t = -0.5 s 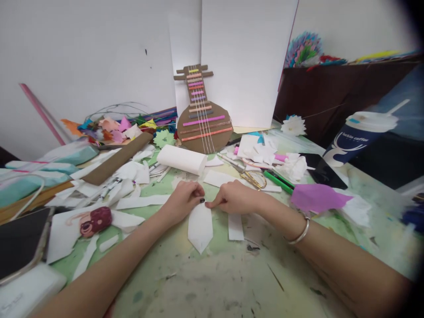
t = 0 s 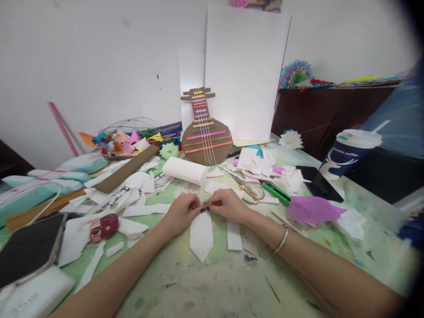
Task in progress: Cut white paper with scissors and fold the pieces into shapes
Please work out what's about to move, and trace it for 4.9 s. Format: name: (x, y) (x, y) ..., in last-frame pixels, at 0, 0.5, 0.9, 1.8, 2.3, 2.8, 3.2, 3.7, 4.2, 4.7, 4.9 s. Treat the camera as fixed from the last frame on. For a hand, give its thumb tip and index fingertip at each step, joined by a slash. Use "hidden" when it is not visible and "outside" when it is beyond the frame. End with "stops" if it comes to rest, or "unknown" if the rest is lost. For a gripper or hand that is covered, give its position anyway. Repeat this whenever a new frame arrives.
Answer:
folded white paper with pointed ends: (201, 235) (202, 234) (201, 234) (201, 234) (201, 235) (206, 215) (205, 218) (204, 218) (202, 219) stops
left hand: (202, 207)/(198, 210) (194, 210)/(199, 213) (193, 212)/(201, 216) (203, 208)/(207, 207) (194, 215)/(203, 213) (198, 206)/(199, 199) (194, 214)/(189, 209) (191, 213)/(190, 213) (186, 216)/(187, 217) stops
right hand: (212, 206)/(203, 205) (210, 207)/(198, 209) (210, 208)/(198, 209) (221, 190)/(215, 189) (213, 198)/(209, 198) (211, 224)/(204, 195) (214, 206)/(208, 194) (218, 212)/(209, 199) (219, 213)/(212, 208) (220, 212)/(213, 212) (220, 212)/(214, 213)

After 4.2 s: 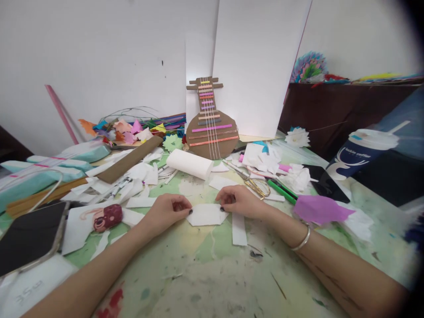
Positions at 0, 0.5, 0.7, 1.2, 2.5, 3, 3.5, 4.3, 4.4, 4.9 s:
right hand: (224, 209)/(217, 204) (225, 208)/(218, 208) (225, 208)/(219, 209) (227, 210)/(219, 212) (230, 214)/(215, 206) (230, 217)/(223, 214) (228, 217)/(227, 216) (224, 218)/(226, 220) (224, 224)/(227, 222) (224, 218)/(225, 224)

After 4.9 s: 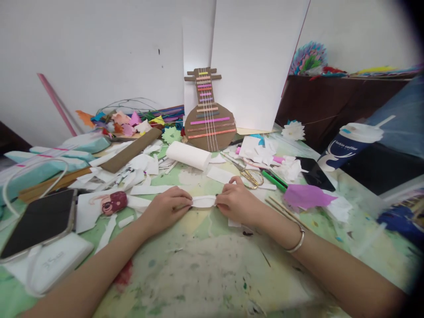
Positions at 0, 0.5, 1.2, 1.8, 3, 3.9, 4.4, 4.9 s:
left hand: (189, 204)/(193, 207) (190, 204)/(191, 206) (190, 204)/(189, 207) (188, 204)/(189, 202) (193, 208)/(203, 208) (193, 210)/(203, 209) (196, 203)/(197, 208) (186, 203)/(198, 202)
right hand: (221, 203)/(221, 208) (220, 203)/(214, 201) (221, 200)/(216, 201) (220, 201)/(218, 203) unknown

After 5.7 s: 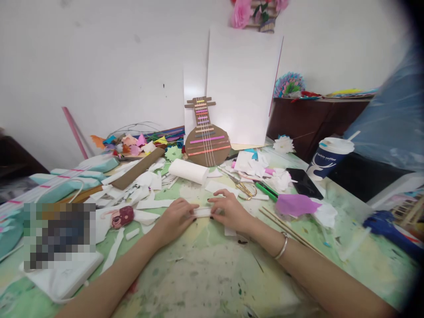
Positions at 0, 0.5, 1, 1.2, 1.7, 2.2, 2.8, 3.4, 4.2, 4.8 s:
folded white paper with pointed ends: (202, 212) (204, 210) (204, 212) (203, 212) (204, 213) (202, 213) (202, 211) (203, 212) (200, 208) (174, 204)
left hand: (194, 215)/(199, 210) (192, 213)/(200, 211) (192, 212)/(196, 214) (192, 212)/(196, 214) (193, 214)/(197, 216) (192, 213)/(195, 215) (190, 208)/(187, 212) (191, 209)/(190, 212) (190, 209)/(187, 206) (159, 200)/(162, 198)
right hand: (212, 216)/(211, 216) (213, 209)/(212, 211) (216, 220)/(214, 213) (216, 217)/(214, 217) (216, 215)/(215, 218) (215, 215)/(213, 216) (215, 208)/(217, 210) (218, 210)/(214, 206) (217, 208)/(213, 209) (192, 204)/(187, 207)

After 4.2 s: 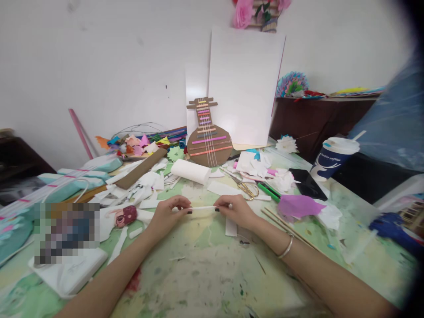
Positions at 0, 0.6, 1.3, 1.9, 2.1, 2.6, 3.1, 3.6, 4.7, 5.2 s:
folded white paper with pointed ends: (203, 208) (177, 204) (143, 212) (143, 213) (144, 214) (144, 214) (145, 215) (148, 213) (194, 214) (194, 217)
left hand: (192, 209)/(190, 206) (162, 200)/(165, 198) (131, 206)/(136, 207) (128, 204)/(135, 207) (128, 205)/(135, 207) (130, 206)/(136, 207) (132, 209)/(138, 211) (144, 207)/(146, 210) (147, 209)/(146, 211) (136, 218)/(139, 215)
right hand: (219, 209)/(215, 210) (194, 204)/(189, 207) (156, 212)/(151, 214) (157, 211)/(151, 213) (158, 212)/(151, 214) (159, 213)/(147, 213) (159, 214)/(149, 216) (157, 216)/(155, 215) (211, 218)/(208, 218) (210, 221)/(207, 222)

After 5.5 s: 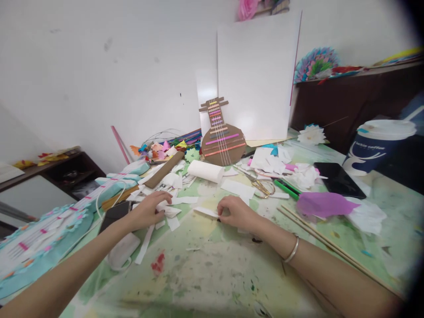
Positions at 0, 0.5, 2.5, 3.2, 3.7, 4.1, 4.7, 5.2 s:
folded white paper with pointed ends: (207, 212) (212, 215) (210, 209) (210, 206) (221, 187) (220, 191) (221, 192) (218, 200)
left hand: (164, 211)/(172, 206) (206, 214)/(207, 216) (200, 207)/(203, 206) (199, 207)/(201, 206) (217, 192)/(215, 193) (216, 196)/(213, 196) (213, 196)/(214, 195) (217, 201)/(217, 201)

